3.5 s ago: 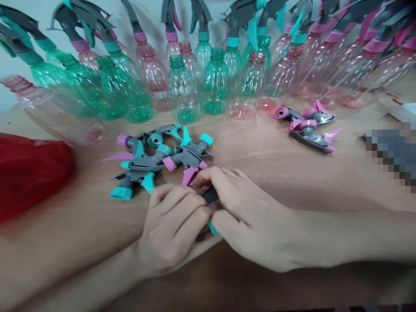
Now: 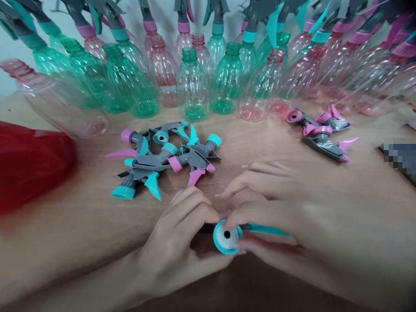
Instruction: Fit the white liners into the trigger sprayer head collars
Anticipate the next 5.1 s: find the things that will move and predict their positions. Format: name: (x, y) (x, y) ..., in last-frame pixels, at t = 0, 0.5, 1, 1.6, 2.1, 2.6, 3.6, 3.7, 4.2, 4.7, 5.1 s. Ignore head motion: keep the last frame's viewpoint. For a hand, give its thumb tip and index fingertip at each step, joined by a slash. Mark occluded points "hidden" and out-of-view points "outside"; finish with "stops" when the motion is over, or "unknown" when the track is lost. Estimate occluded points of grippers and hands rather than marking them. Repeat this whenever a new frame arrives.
grey sprayer head with teal collar: (228, 234) (226, 260) (217, 248) (220, 232) (211, 219) (204, 201) (192, 154) stops
grey sprayer head with pink collar: (325, 143) (325, 143) (325, 143) (325, 143) (325, 143) (325, 143) (325, 143) (325, 143) (311, 138) (291, 171) (265, 175)
white ring liner: (227, 236) (231, 265) (226, 248) (221, 231) (211, 218) (202, 204) hidden hidden hidden hidden hidden
left hand: (235, 239)/(223, 231) (229, 254)/(218, 261) (218, 236)/(210, 251) (223, 231)/(223, 231) (220, 226)/(220, 217) (214, 213)/(207, 197) (253, 175)/(247, 151) (287, 179)/(281, 158) (290, 169)/(282, 171) (287, 169)/(278, 168) (268, 187)/(266, 172)
right hand: (241, 234)/(233, 234) (229, 246)/(240, 260) (225, 251)/(228, 261) (232, 232)/(230, 234) (230, 230)/(231, 230) unknown

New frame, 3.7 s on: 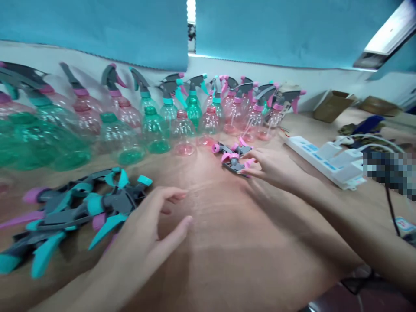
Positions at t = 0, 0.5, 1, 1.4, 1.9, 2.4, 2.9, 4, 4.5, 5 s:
grey sprayer head with pink collar: (235, 164) (232, 167) (216, 199) (182, 213) (155, 236) (160, 231) (149, 229) (153, 232) stops
white ring liner: hidden hidden hidden (181, 208) (158, 232) (163, 232) (152, 228) (156, 231) stops
left hand: (187, 215)/(184, 198) (207, 200)/(204, 202) (203, 201)/(202, 200) (180, 224)/(182, 210) (165, 239)/(166, 218) (166, 233)/(168, 221) (159, 232)/(155, 227) (164, 231)/(157, 226) stops
right hand: (241, 171)/(243, 162) (231, 163)/(231, 156) (209, 204)/(216, 192) (179, 221)/(180, 212) (165, 230)/(160, 229) (173, 266)/(165, 236) (144, 300)/(142, 262) (160, 275)/(148, 244) (153, 272)/(157, 265) (155, 249)/(157, 242)

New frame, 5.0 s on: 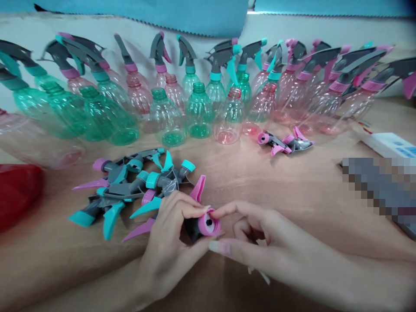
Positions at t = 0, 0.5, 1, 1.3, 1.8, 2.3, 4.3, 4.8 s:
grey sprayer head with pink collar: (203, 224) (204, 227) (203, 230) (208, 237) (209, 232) (208, 226) (209, 234) (209, 234)
white ring liner: (209, 224) (211, 227) (213, 232) (217, 241) (216, 236) (218, 231) (213, 235) (215, 233)
left hand: (216, 225)/(209, 219) (217, 229)/(212, 223) (219, 231)/(214, 225) (225, 240)/(217, 232) (230, 245)/(217, 227) (226, 243)/(218, 218) (224, 243)/(224, 225) (225, 241)/(223, 226)
right hand: (214, 246)/(209, 234) (217, 252)/(212, 233) (218, 235)/(216, 241) (217, 237)/(215, 244) (224, 227)/(221, 240) (248, 241)/(219, 235) (228, 236)/(229, 247) (222, 239)/(229, 239)

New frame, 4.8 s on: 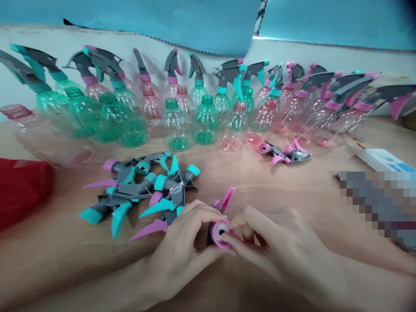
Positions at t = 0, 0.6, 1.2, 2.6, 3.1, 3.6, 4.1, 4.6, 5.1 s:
grey sprayer head with pink collar: (218, 231) (219, 237) (219, 238) (147, 198) (136, 191) stops
grey sprayer head with pink collar: (272, 151) (272, 151) (272, 151) (272, 151) (268, 164) (262, 182) (236, 225) (226, 223) (228, 228)
white ring liner: (221, 233) hidden hidden hidden (136, 191) stops
white ring liner: hidden hidden hidden hidden hidden (257, 178) (234, 224) (227, 220) (230, 227)
left hand: (229, 242)/(229, 227) (232, 249)/(231, 230) (229, 246)/(231, 228) (157, 210)/(165, 180) (230, 213)/(241, 200) (237, 211)/(241, 190) (244, 234)/(234, 219) (237, 229)/(230, 214) (237, 233)/(231, 217)
right hand: (227, 238)/(234, 239) (234, 247)/(227, 249) (236, 250)/(232, 250) (279, 162)/(277, 156) unknown

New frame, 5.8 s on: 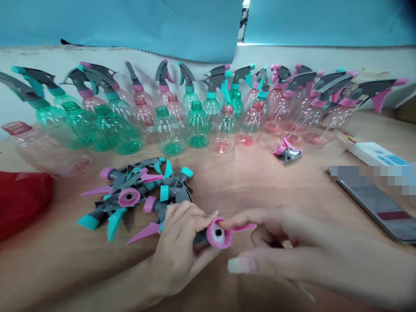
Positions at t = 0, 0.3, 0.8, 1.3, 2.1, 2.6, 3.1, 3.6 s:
grey sprayer head with pink collar: (216, 234) (216, 232) (216, 234) (216, 237) (222, 248) (219, 236) stops
white ring liner: (218, 233) (219, 231) (219, 234) (219, 236) (223, 252) (228, 233) (224, 233) (221, 233)
left hand: (222, 236)/(219, 222) (223, 236)/(219, 222) (222, 238)/(219, 223) (223, 239)/(219, 225) (232, 251)/(222, 240) (230, 241)/(222, 228) (233, 246)/(225, 223) (235, 246)/(225, 227)
right hand: (241, 280)/(242, 282) (231, 280)/(243, 283) (227, 287)/(254, 268) (229, 267)/(223, 250) (228, 250)/(227, 253) (234, 232)/(236, 239) unknown

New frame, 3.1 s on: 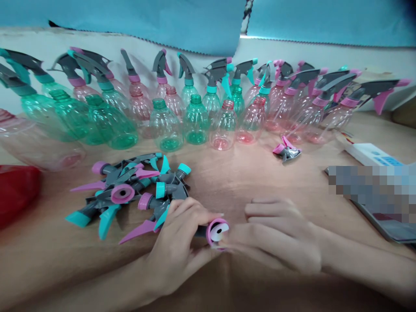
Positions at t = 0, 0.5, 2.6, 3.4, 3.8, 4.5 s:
grey sprayer head with pink collar: (215, 233) (217, 234) (217, 250) (211, 244) (144, 189) (173, 180)
white ring liner: (222, 234) (219, 233) hidden (209, 241) (141, 187) hidden
left hand: (231, 247)/(223, 223) (233, 246)/(223, 226) (230, 250)/(215, 249) (224, 252)/(221, 224) (152, 190)/(148, 176) (190, 221)/(197, 204)

